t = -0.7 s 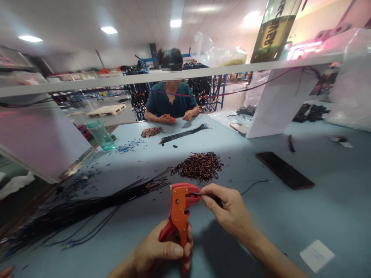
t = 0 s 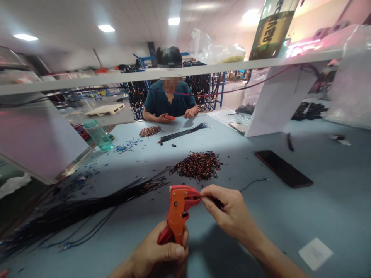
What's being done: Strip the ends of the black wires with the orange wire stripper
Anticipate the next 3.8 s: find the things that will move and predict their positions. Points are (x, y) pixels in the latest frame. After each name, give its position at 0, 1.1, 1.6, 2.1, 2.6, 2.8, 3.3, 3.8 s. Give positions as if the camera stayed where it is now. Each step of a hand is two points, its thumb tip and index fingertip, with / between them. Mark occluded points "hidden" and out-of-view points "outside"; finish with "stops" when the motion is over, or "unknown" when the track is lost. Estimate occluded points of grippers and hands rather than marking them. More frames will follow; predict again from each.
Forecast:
orange and red wire stripper: (177, 217) (177, 215) (151, 200) (171, 206) (173, 210) (172, 212) (191, 232) (189, 227)
single black wire: (242, 191) (236, 189) (243, 182) (239, 187) (234, 194) (233, 196) (228, 197) (225, 198)
left hand: (187, 250)/(182, 247) (186, 245)/(181, 242) (164, 210)/(166, 216) (178, 231)/(186, 218) (185, 243)/(190, 225) (186, 244)/(187, 225) (185, 239)/(186, 220) (180, 236)/(182, 214)
right hand: (203, 197)/(199, 204) (203, 195)/(201, 202) (212, 185)/(211, 193) (206, 191)/(203, 195) (197, 202)/(198, 212) (197, 204)/(198, 215) (194, 215)/(196, 216) (189, 221)/(195, 224)

